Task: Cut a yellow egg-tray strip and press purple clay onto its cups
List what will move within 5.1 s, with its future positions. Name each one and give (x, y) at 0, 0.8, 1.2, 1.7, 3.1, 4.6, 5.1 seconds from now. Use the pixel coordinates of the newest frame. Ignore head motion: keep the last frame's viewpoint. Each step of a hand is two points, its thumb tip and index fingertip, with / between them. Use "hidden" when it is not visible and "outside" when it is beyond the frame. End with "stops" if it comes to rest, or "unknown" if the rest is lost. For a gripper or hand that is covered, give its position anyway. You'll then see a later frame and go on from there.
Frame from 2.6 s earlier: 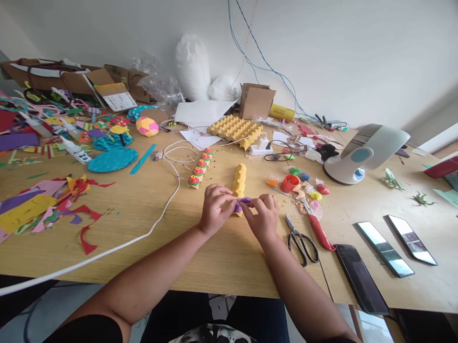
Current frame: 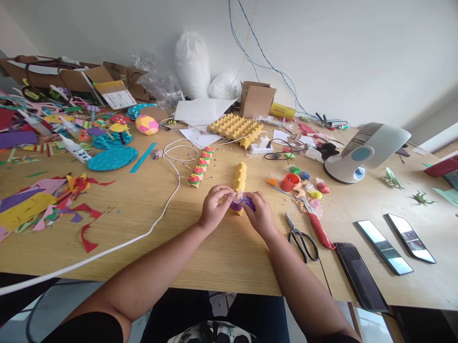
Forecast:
small plastic bag of purple clay: (245, 201) (248, 200) (248, 202) (251, 199) (260, 194) (250, 201) (250, 204)
piece of purple clay: hidden hidden hidden hidden (219, 185) (229, 184) (234, 187)
left hand: (233, 195)/(235, 194) (240, 201)/(242, 194) (240, 202)/(243, 195) (241, 202)/(242, 195) (220, 187)/(220, 185) (239, 202)/(229, 183) (239, 202)/(234, 185)
right hand: (242, 203)/(242, 196) (249, 206)/(244, 194) (245, 208)/(244, 195) (247, 200)/(245, 200) (259, 190)/(258, 193) (246, 199)/(244, 196) (242, 201)/(243, 201)

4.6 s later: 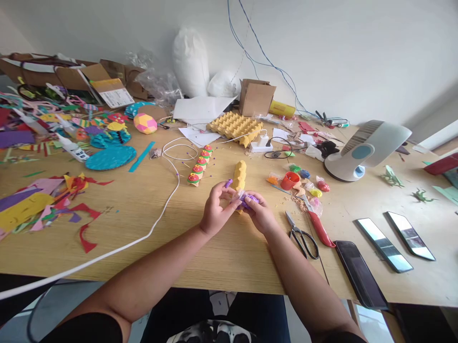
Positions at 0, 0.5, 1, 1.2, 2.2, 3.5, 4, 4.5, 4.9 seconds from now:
small plastic bag of purple clay: (250, 200) (250, 202) (247, 207) (251, 207) (276, 211) stops
piece of purple clay: (228, 183) (234, 186) (235, 189) (237, 190) (241, 199) (241, 203) (240, 203) (238, 204) (232, 199)
left hand: (239, 201)/(229, 182) (239, 201)/(234, 184) (241, 203)/(237, 189) (241, 200)/(238, 190) (224, 188)/(240, 200) (237, 200)/(242, 202) (240, 202)/(242, 195) (243, 206)/(244, 203) (234, 198)/(234, 200)
right hand: (246, 198)/(244, 195) (242, 200)/(243, 200) (243, 199)/(244, 205) (249, 197)/(248, 202) (240, 204)/(239, 194) (239, 205)/(236, 201) (245, 200)/(243, 206) (242, 200)/(243, 210) (246, 195)/(248, 204)

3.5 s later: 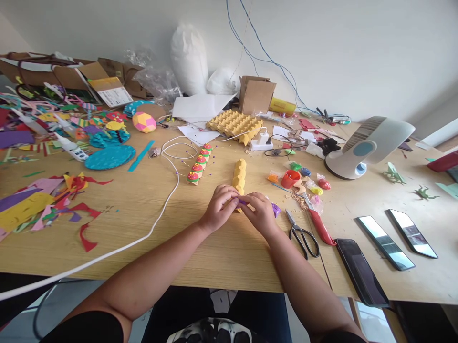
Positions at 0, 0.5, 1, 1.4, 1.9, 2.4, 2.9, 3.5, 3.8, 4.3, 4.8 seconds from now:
piece of purple clay: (241, 201) (240, 201) (238, 202) (231, 198) (234, 194) (238, 200) (239, 198) (240, 197) (240, 198) stops
left hand: (237, 199)/(242, 200) (240, 201)/(242, 194) (242, 205)/(244, 201) (234, 197)/(234, 199) (238, 197)/(238, 192) (242, 203)/(244, 197) (240, 199)/(242, 196) (240, 198)/(240, 195) (240, 199)/(239, 197) (242, 203)/(243, 194) (242, 203)/(243, 187)
right hand: (239, 204)/(235, 200) (244, 198)/(243, 205) (242, 199)/(243, 208) (246, 193)/(248, 203) (255, 193)/(252, 193) (244, 197)/(244, 205) (249, 194)/(243, 190) (245, 197)/(241, 191) (243, 200)/(239, 196) (246, 195)/(243, 201) (246, 194)/(245, 204)

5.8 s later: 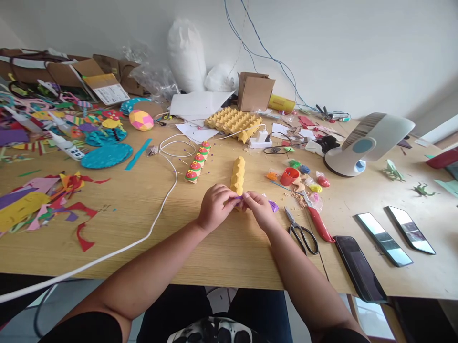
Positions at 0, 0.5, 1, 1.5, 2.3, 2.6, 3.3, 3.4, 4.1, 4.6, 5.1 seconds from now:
yellow egg-tray strip: (238, 180) (238, 180) (238, 180) (236, 183) (237, 188) (237, 188) (236, 189) (236, 189) (238, 189) stops
left hand: (240, 199)/(238, 199) (239, 198)/(242, 194) (229, 187)/(230, 177) (231, 189)/(230, 180) (232, 186)/(232, 184) (234, 189)/(232, 186) (233, 190)/(229, 185) (232, 189)/(229, 184) (235, 191)/(231, 185) stops
right hand: (243, 192)/(241, 205) (244, 192)/(242, 204) (248, 188)/(247, 193) (243, 190)/(245, 193) (241, 193)/(242, 195) (239, 195)/(241, 196) (241, 193)/(242, 193) (244, 190)/(244, 192) (245, 190)/(247, 192) stops

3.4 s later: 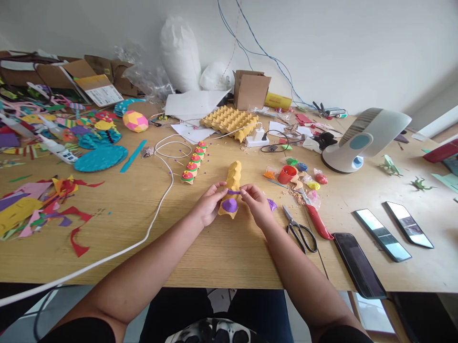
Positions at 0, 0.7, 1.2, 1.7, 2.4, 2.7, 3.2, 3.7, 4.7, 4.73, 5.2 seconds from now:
left hand: (229, 189)/(226, 184) (232, 190)/(227, 185) (231, 191)/(229, 186) (231, 192)/(229, 186) (234, 193)/(228, 185) (235, 194)/(234, 186) (236, 194)/(235, 188) (235, 194)/(234, 191) (237, 197)/(237, 189) (238, 199)/(237, 189) (238, 198)/(233, 193)

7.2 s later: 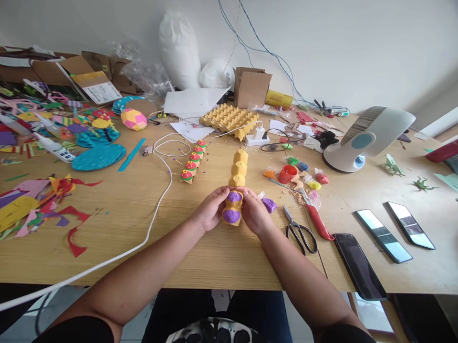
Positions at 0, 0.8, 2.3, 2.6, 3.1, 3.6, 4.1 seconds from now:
left hand: (230, 189)/(233, 188) (235, 195)/(230, 187) (231, 192)/(224, 187) (230, 192)/(223, 187) (228, 189)/(227, 185) stops
right hand: (243, 191)/(238, 190) (237, 196)/(239, 189) (241, 195)/(244, 189) stops

